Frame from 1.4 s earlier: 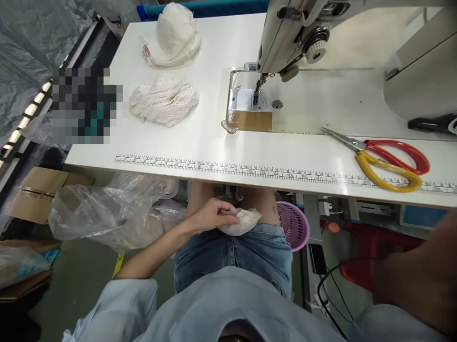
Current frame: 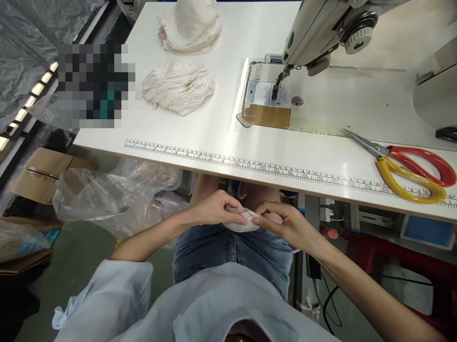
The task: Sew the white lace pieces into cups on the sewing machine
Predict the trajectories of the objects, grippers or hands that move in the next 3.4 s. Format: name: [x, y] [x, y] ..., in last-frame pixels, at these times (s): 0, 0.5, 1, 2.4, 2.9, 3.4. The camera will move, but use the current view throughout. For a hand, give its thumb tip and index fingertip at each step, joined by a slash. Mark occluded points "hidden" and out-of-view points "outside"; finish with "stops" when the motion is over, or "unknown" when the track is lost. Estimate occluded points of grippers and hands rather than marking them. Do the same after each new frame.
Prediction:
left hand: [250, 224]/[242, 223] [248, 225]/[242, 223] [245, 227]/[244, 221] [234, 226]/[240, 224] [246, 226]/[243, 224] [242, 226]/[241, 223]

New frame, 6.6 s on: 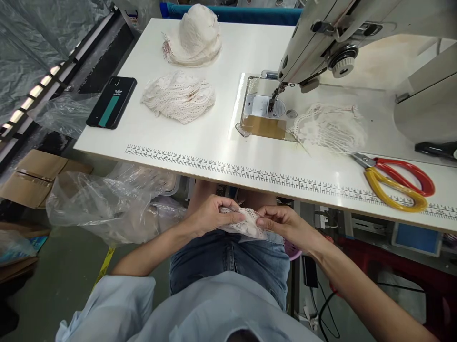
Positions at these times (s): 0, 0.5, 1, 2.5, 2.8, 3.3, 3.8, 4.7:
white lace cup piece: [246, 224] [253, 228] [265, 234] [269, 231] [267, 230] [264, 223] [261, 228] [260, 225]
left hand: [250, 220]/[243, 219] [258, 226]/[252, 227] [270, 229]/[264, 230] [266, 225]/[265, 228] [267, 225]/[264, 227] [266, 214]/[261, 213] [264, 219]/[260, 220] [269, 221]/[264, 222]
right hand: [256, 220]/[255, 224] [261, 210]/[261, 217] [311, 235]/[301, 233] [279, 227]/[279, 234] [295, 225]/[293, 228] [273, 224]/[273, 238] [272, 237]/[265, 233] [268, 229]/[272, 234]

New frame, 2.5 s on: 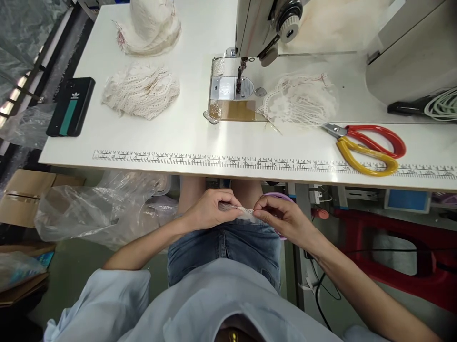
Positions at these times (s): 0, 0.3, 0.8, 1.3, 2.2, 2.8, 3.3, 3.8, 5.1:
white lace cup piece: [246, 216] [244, 215] [239, 209] [238, 214] [235, 212] [210, 124] [221, 124] [222, 124] [231, 98]
left hand: [242, 211]/[243, 213] [243, 210]/[242, 212] [239, 200]/[237, 199] [239, 205]/[237, 207] [241, 207]/[239, 208] [238, 90]/[232, 96] [243, 95]/[239, 101] [232, 80]/[233, 94] [230, 92]/[229, 105]
right hand: [254, 210]/[257, 217] [276, 206]/[276, 208] [247, 208]/[251, 222] [247, 222]/[243, 218] [241, 214]/[248, 218] [248, 121]/[256, 137] [262, 109]/[242, 108] [260, 109]/[240, 109] [243, 115]/[237, 101]

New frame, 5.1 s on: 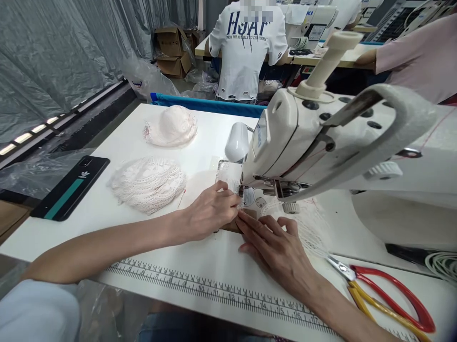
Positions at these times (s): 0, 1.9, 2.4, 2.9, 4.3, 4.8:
white lace cup piece: [232, 214] [211, 255] outside outside outside outside
white lace cup piece: [307, 220] [307, 220] [299, 232] hidden outside outside
left hand: [231, 208]/[229, 217] [229, 225]/[219, 231] [228, 311]/[211, 298] outside outside/[224, 340] outside
right hand: [243, 239]/[238, 220] [293, 259]/[285, 252] [320, 228]/[317, 227] unknown

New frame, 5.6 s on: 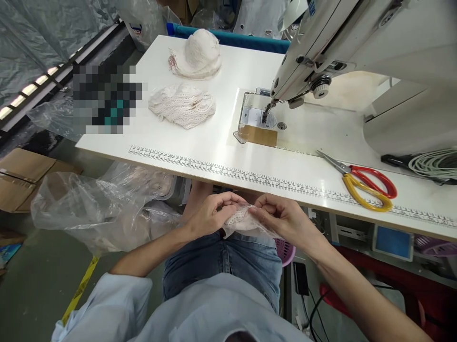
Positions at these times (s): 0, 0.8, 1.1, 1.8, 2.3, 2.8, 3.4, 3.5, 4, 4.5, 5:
white lace cup piece: [241, 219] [241, 225] [232, 229] [237, 226] [234, 229] [237, 231] [237, 229] [237, 228] [231, 228] [233, 228] [243, 229]
white lace cup piece: [251, 225] [251, 230] [236, 231] [240, 228] [237, 231] [239, 233] [239, 230] [239, 230] [233, 230] [235, 229] [245, 231]
left hand: [237, 208]/[247, 206] [242, 223]/[241, 217] [240, 212]/[236, 225] [232, 223]/[237, 219] [238, 225]/[237, 226] [243, 231]/[238, 228] [239, 228]/[235, 227] [239, 228]/[235, 227] [213, 220]/[231, 228] [229, 223]/[228, 225] [235, 234]/[238, 230]
right hand: [250, 208]/[257, 217] [248, 216]/[247, 222] [244, 224]/[244, 227] [249, 225]/[254, 231] [246, 227]/[251, 233] [245, 227]/[244, 234] [243, 227]/[241, 231] [242, 224]/[241, 230] [244, 225]/[240, 229] [244, 221]/[243, 228] [247, 221]/[246, 227]

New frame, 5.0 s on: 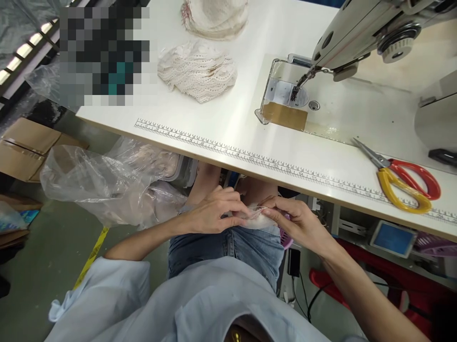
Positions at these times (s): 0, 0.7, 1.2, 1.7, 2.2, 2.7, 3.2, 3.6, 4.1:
white lace cup piece: [256, 219] [257, 225] [253, 215] [253, 211] [250, 213] [259, 217] [261, 222] [261, 221] [247, 215]
white lace cup piece: [258, 220] [259, 227] [255, 217] [255, 213] [251, 216] [260, 219] [262, 224] [262, 223] [248, 217]
left hand: [248, 223]/[251, 219] [247, 243]/[250, 228] [248, 225]/[249, 203] [251, 221]/[243, 215] [254, 214]/[250, 211] [261, 218]/[257, 214] [263, 221]/[256, 220] [263, 222]/[255, 220] [252, 216]/[243, 215]
right hand: [263, 210]/[259, 216] [270, 223]/[265, 229] [265, 209]/[262, 215] [262, 206]/[261, 213] [256, 212]/[256, 212] [266, 216]/[264, 219] [271, 213]/[264, 218] [270, 209]/[266, 219] [253, 213]/[252, 213]

